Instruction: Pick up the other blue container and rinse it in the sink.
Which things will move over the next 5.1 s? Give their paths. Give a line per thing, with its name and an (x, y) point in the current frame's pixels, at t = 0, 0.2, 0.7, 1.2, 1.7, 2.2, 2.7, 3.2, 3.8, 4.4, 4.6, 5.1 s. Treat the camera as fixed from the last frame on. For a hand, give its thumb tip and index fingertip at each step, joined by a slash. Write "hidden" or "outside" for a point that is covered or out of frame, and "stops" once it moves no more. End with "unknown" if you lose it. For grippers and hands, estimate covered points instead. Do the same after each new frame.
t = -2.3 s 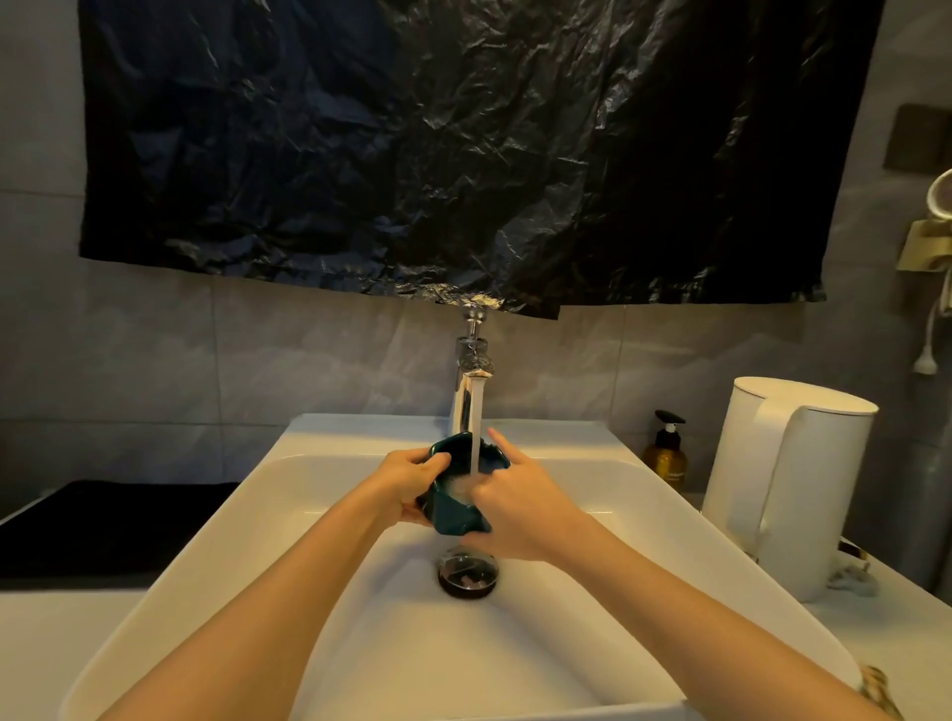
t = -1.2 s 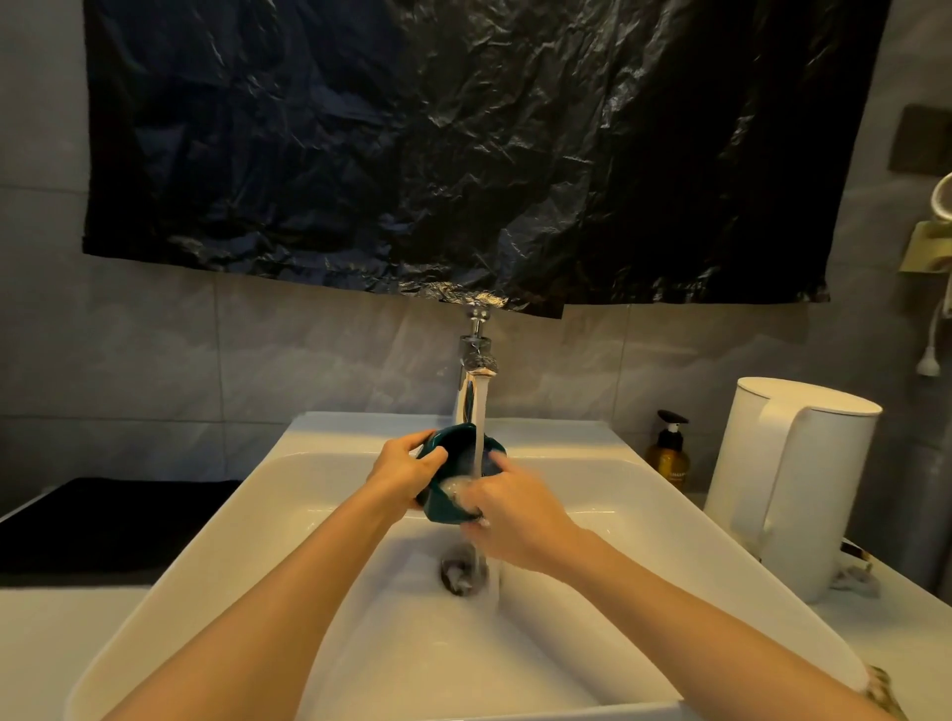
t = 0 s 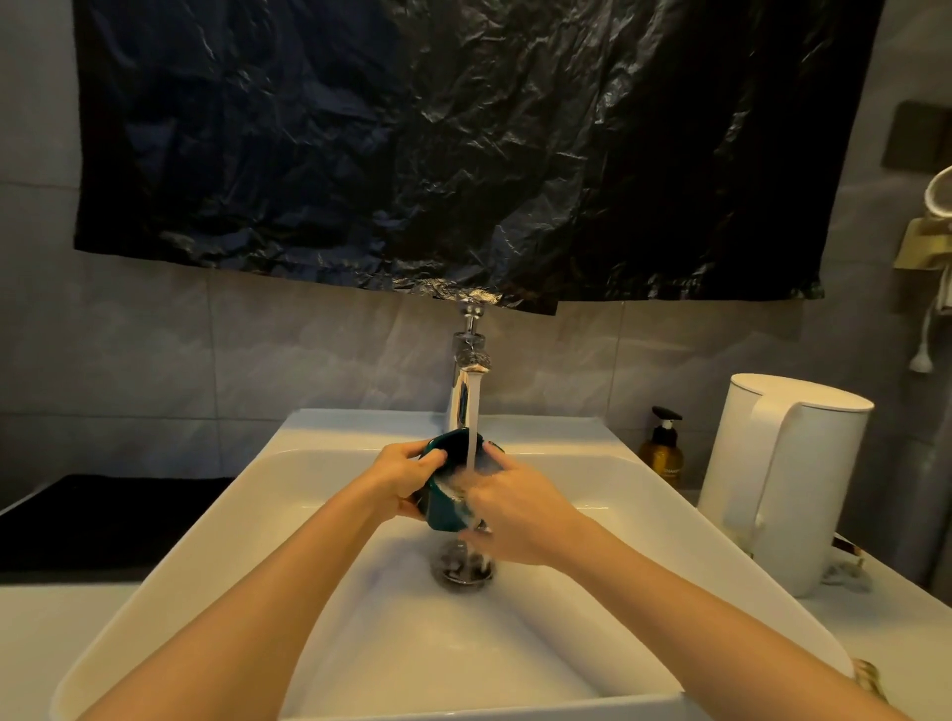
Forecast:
dark teal hexagonal container: (455, 480) (460, 478) (482, 489) (486, 492) (479, 500) (482, 494) (494, 469) (503, 456) (473, 498) (465, 479) (442, 464) (454, 459)
left hand: (445, 451)/(446, 449) (440, 456)/(449, 463) (458, 489)/(453, 487) (463, 480)/(457, 485) (483, 487)/(456, 490) (487, 487)/(473, 477) (474, 483)/(477, 447) (485, 476)/(471, 443) (472, 490)/(458, 485) (454, 457)/(450, 441) (431, 438)/(419, 418) (432, 438)/(433, 404)
right hand: (457, 522)/(436, 468) (451, 502)/(480, 502) (512, 488)/(501, 480) (501, 466)/(484, 465) (497, 469)/(484, 462) (509, 470)/(491, 450) (530, 456)/(516, 439) (517, 466)/(511, 406) (494, 482)/(494, 466) (501, 459)/(493, 439) (492, 496)/(460, 472) (460, 514)/(428, 491)

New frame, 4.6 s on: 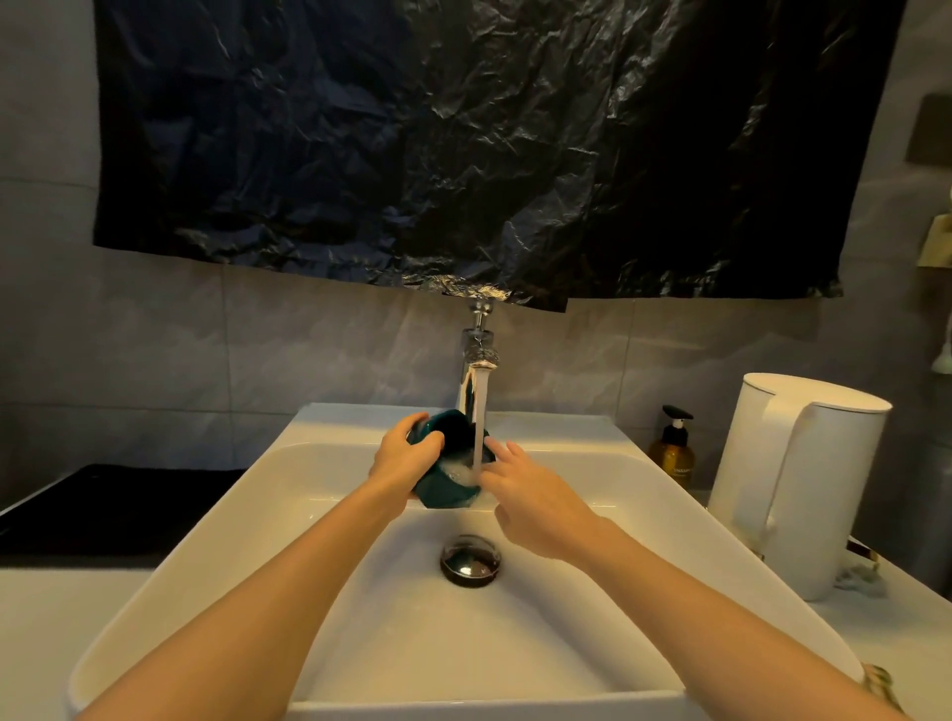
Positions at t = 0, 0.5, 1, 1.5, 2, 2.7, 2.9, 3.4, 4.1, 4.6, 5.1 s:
dark teal hexagonal container: (449, 459) (461, 455) (461, 466) (452, 482) (457, 479) (464, 472) (462, 473) (459, 485) (467, 459) (462, 478) (456, 489)
left hand: (438, 434)/(427, 413) (440, 433)/(441, 400) (445, 427)/(439, 413) (445, 437)/(444, 418) (456, 441)/(461, 443) (451, 437)/(463, 412) (452, 436)/(462, 415) (449, 449)/(466, 448) (452, 436)/(465, 401) (449, 446)/(464, 434) (449, 453)/(451, 459)
right hand: (499, 492)/(467, 467) (467, 509)/(435, 486) (466, 489)/(479, 438) (469, 491)/(462, 457) (485, 457)/(468, 442) (486, 469)/(485, 464) (485, 471)/(475, 464) (484, 461)/(489, 485) (490, 451)/(487, 467) (487, 457)/(484, 476) (479, 469)/(479, 486)

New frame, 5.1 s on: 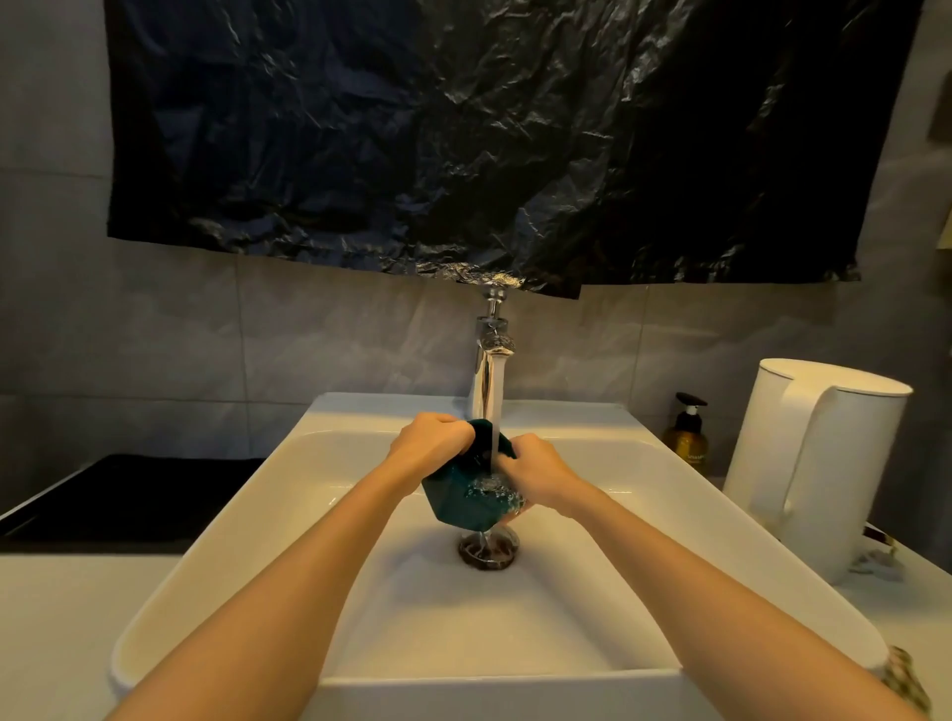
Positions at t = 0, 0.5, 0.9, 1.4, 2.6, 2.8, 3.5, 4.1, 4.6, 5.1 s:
dark teal hexagonal container: (473, 476) (487, 452) (479, 473) (479, 477) (504, 456) (489, 460) (520, 436) (490, 432) (500, 448) (508, 445)
left hand: (466, 440)/(469, 446) (489, 440)/(472, 412) (469, 430)/(473, 411) (467, 444)/(478, 446) (507, 484)/(502, 476) (509, 463)/(475, 461) (488, 406)/(500, 430) (485, 398)/(491, 411) (480, 390)/(503, 413) (504, 407)/(503, 422)
right hand: (495, 456)/(496, 473) (482, 459)/(472, 457) (501, 468)/(501, 461) (502, 449)/(497, 463) (518, 421)/(512, 411) (512, 435)/(501, 417) (531, 420)/(538, 382) (469, 427)/(502, 392) (498, 407)/(496, 409) (511, 399)/(508, 410)

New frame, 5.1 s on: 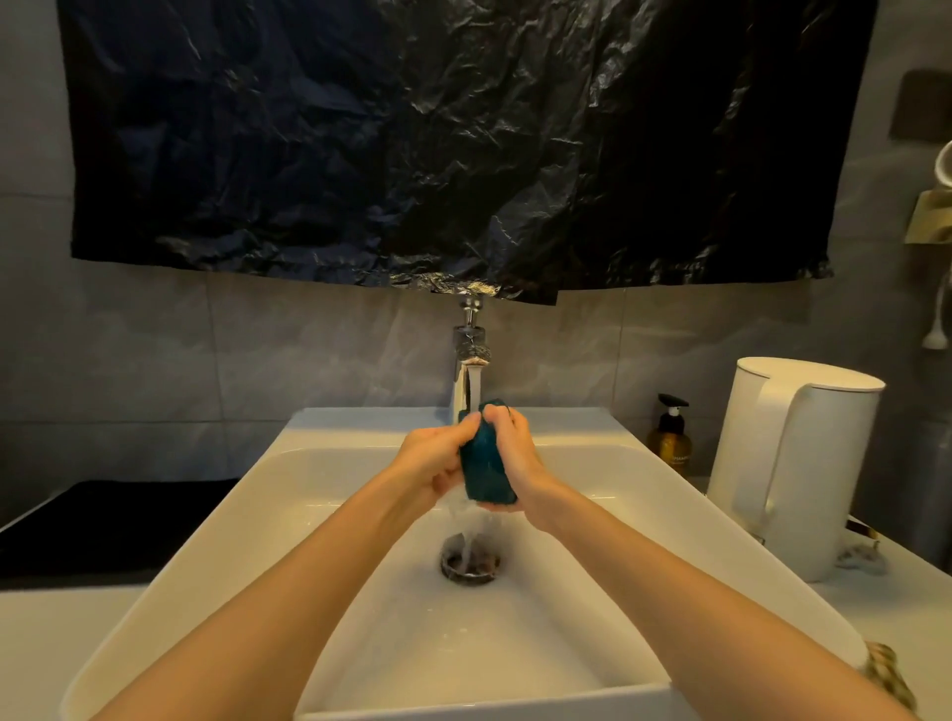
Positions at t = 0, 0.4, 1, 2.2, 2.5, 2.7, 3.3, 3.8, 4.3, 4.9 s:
left hand: (482, 417)/(483, 432) (475, 412)/(483, 426) (486, 410)/(501, 426) (496, 424)/(500, 431) (485, 417)/(495, 423) (490, 418)/(498, 427) (487, 420)/(491, 423) (494, 419)/(500, 428) (502, 436)/(502, 433) (485, 417)/(487, 431)
right hand: (489, 408)/(488, 419) (489, 408)/(488, 407) (503, 399)/(490, 405) (490, 412)/(469, 446) (487, 406)/(483, 399) (495, 407)/(488, 412) (485, 401)/(464, 443) (496, 400)/(486, 409) (493, 414)/(473, 447) (485, 408)/(481, 409)

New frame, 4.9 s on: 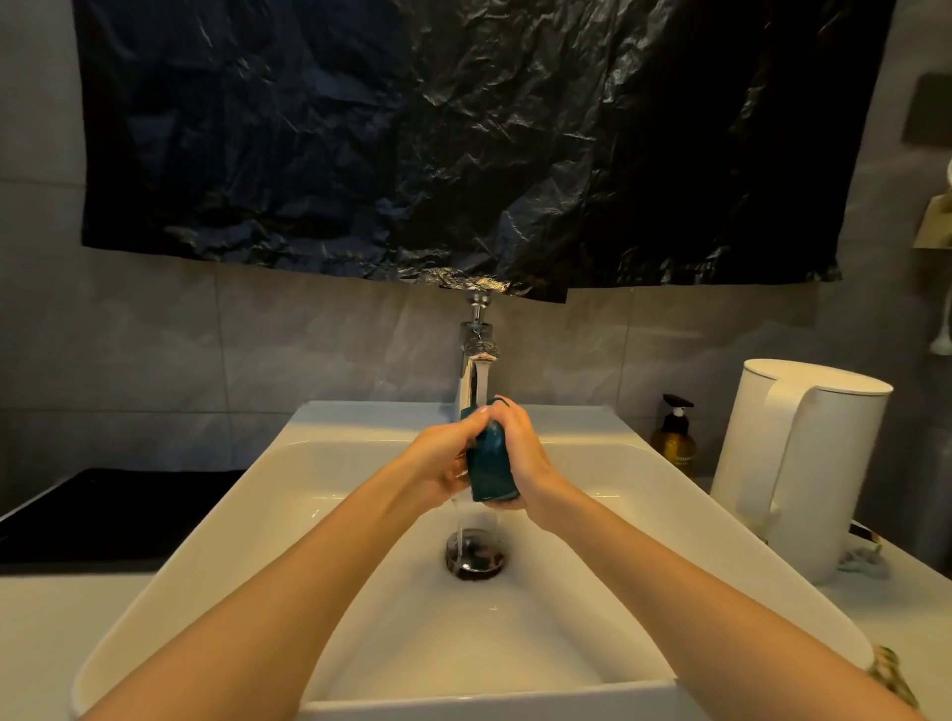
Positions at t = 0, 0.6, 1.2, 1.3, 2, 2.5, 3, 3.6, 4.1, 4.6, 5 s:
dark teal hexagonal container: (489, 453) (496, 455) (501, 451) (500, 452) (490, 446) (493, 452) (490, 446) (489, 434) (497, 440) (479, 456) (478, 451)
left hand: (492, 413)/(493, 428) (504, 424)/(509, 431) (499, 424)/(504, 429) (501, 429)/(505, 429) (478, 403)/(486, 418) (497, 421)/(502, 419) (489, 408)/(502, 415) (470, 395)/(488, 400) (484, 399)/(496, 411) (462, 396)/(477, 418) (453, 395)/(467, 416)
right hand: (492, 404)/(487, 405) (504, 398)/(475, 445) (493, 404)/(486, 420) (495, 407)/(479, 438) (484, 400)/(488, 390) (485, 405)/(464, 441) (488, 403)/(475, 411) (489, 401)/(488, 377) (498, 397)/(484, 406) (479, 402)/(460, 427) (484, 394)/(472, 410)

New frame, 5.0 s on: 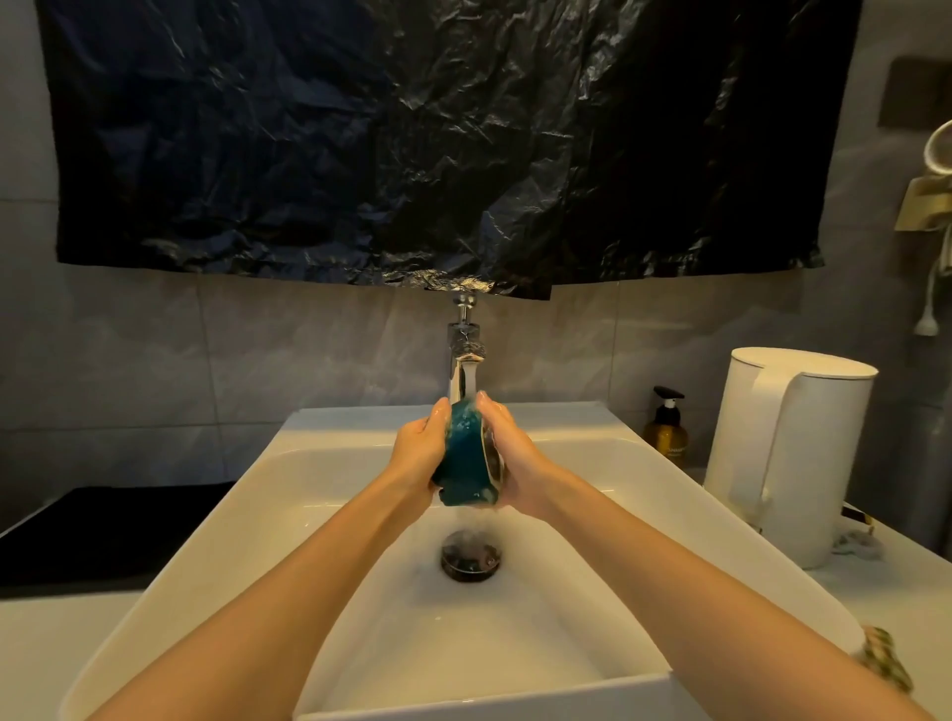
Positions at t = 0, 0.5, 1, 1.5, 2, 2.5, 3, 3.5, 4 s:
right hand: (472, 395)/(461, 412) (453, 393)/(463, 395) (426, 449)/(445, 387) (444, 397)/(449, 402) (449, 400)/(449, 401) (476, 384)/(464, 396) (426, 429)/(458, 388) (432, 413)/(446, 392) (440, 396)/(446, 391)

